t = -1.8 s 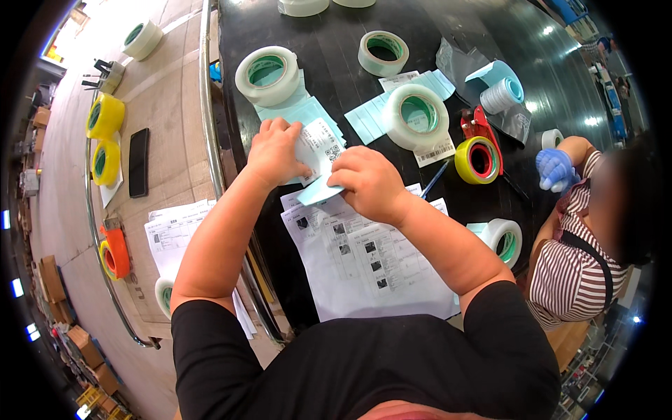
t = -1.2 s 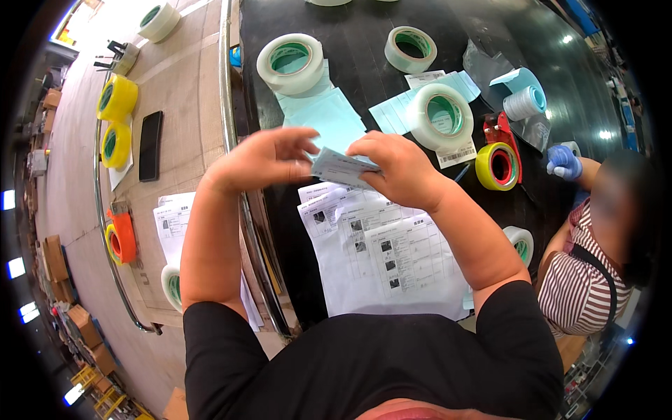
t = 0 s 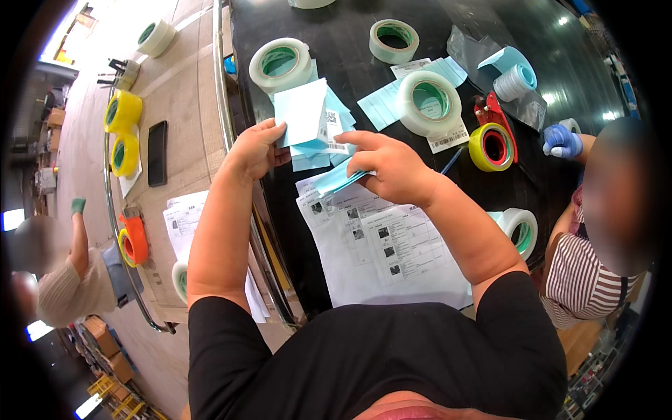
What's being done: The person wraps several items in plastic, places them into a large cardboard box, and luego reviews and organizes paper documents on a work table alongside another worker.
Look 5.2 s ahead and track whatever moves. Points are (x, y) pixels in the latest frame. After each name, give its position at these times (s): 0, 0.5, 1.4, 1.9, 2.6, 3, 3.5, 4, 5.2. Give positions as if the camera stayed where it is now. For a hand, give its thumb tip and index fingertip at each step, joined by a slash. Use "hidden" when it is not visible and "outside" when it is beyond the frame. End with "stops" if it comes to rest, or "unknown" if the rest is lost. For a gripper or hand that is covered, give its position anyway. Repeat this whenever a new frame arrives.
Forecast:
stack of blue-backed shipping labels: (341, 178) (323, 194) (330, 208) (351, 193) (349, 175) (349, 170) (352, 172) (340, 179) (323, 168)
folded blue-backed label strip: (307, 115) (287, 136) (311, 133) hidden hidden hidden hidden hidden hidden
folded blue-backed label strip: hidden hidden hidden (322, 121) (322, 121) (322, 121) (272, 106) (308, 120) (332, 123)
left hand: (285, 124)/(293, 124) (243, 120)/(266, 109) (286, 137)/(288, 121) (316, 151)/(308, 135) (289, 122)/(293, 120) (304, 154)/(302, 128) (257, 106)/(248, 91) (297, 112)/(282, 88) (320, 143)/(326, 113)
right hand: (364, 176)/(357, 173) (351, 189)/(346, 189) (365, 204)/(356, 204) (379, 203)/(370, 188) (363, 170)/(353, 158) (357, 162)/(352, 152) (361, 158)/(356, 149) (350, 161)/(350, 162) (348, 162)/(342, 157)

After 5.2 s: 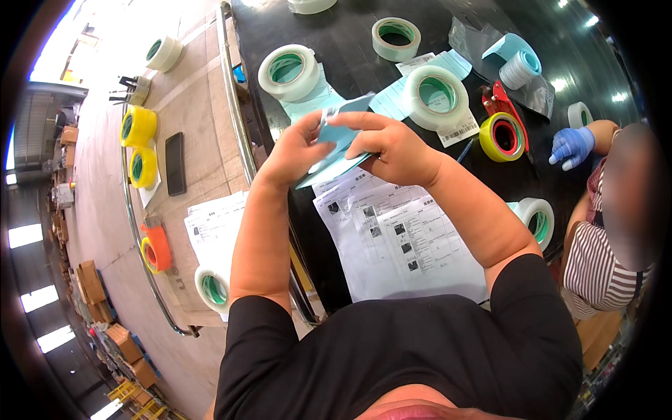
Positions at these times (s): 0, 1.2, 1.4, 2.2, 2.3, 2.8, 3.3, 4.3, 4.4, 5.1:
stack of blue-backed shipping labels: (336, 168) (364, 169) (349, 174) (376, 191) (379, 191) (389, 188) (392, 191) (444, 170) (451, 171) (491, 315)
joined pair of blue-backed labels: hidden (310, 106) (305, 111) (335, 118) (333, 119) (337, 121) (338, 122) (304, 148) (301, 149) (404, 240)
left hand: (332, 144)/(337, 114) (296, 113)/(286, 99) (294, 117)/(279, 100) (303, 127)/(289, 99) (296, 126)/(286, 99) (288, 127)/(279, 100) (290, 127)/(279, 99) (283, 151)/(288, 136) (279, 155)/(285, 140) (395, 256)/(391, 250)
right hand: (361, 162)/(354, 157) (378, 168)/(368, 154) (363, 175)/(353, 160) (382, 177)/(366, 135) (385, 177)/(367, 136) (395, 176)/(375, 139) (398, 179)/(379, 140) (445, 159)/(413, 108) (454, 163)/(424, 110) (505, 308)/(504, 266)

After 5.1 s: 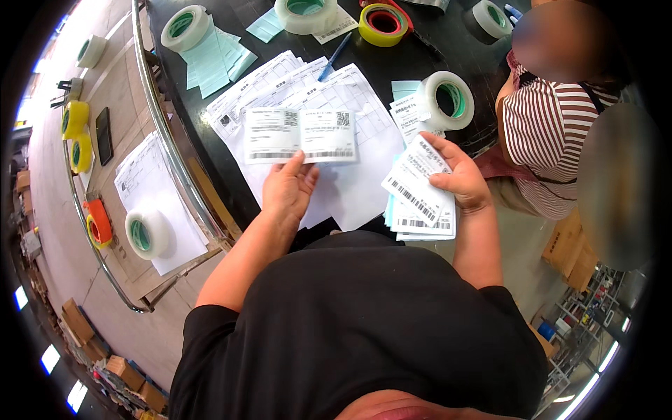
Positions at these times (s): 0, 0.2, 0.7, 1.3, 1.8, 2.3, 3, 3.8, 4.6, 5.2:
stack of blue-backed shipping labels: (422, 194) (422, 195) (421, 201) (407, 204) (402, 204) (400, 204) (401, 209) (378, 183) (370, 189) (373, 197)
joined pair of blue-backed labels: (300, 135) (320, 138) (321, 140) (306, 157) (306, 157) (307, 157) (306, 157) (321, 153) (320, 155) (335, 153)
left hand: (295, 154)/(293, 152) (332, 202)/(333, 196) (333, 190)/(335, 169) (330, 214)/(322, 187) (329, 216)/(322, 189) (333, 211)/(327, 186) (331, 213)/(325, 186) (307, 191)/(280, 166) (304, 192)/(268, 164) (350, 230)/(316, 179)
right hand: (434, 180)/(419, 138) (429, 182)/(411, 142) (427, 189)/(405, 155) (410, 191)/(387, 160) (401, 192)/(376, 161) (399, 191)/(375, 163) (405, 201)/(376, 175) (386, 174)/(362, 145) (374, 181)/(352, 150) (376, 193)/(346, 165)

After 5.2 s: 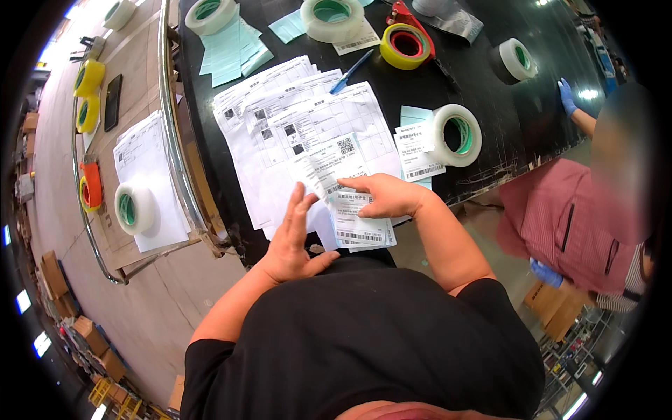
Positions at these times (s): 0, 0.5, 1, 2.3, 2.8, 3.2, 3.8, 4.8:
stack of blue-backed shipping labels: (361, 218) (385, 233) (386, 228) (245, 42) (237, 42) (229, 48) stops
joined pair of blue-backed labels: (331, 168) (341, 181) (344, 185) (346, 189) (346, 189) (346, 189) (331, 211) (333, 207)
clear tape roll with green core: (210, 14) hidden hidden (207, 11) outside (215, 26) stops
left hand: (331, 248)/(305, 192) (348, 241)/(349, 205) (345, 240)/(350, 211) (205, 39)/(201, 20) (208, 23)/(208, 9) (201, 53)/(204, 28) (300, 216)/(309, 192) (322, 218)/(323, 208)
right hand: (364, 215)/(340, 181) (390, 229)/(369, 208) (392, 222)/(374, 201) (256, 42)/(256, 41) (255, 29)/(258, 24) (326, 97)/(314, 85) (346, 224)/(343, 194) (389, 247)/(390, 228)

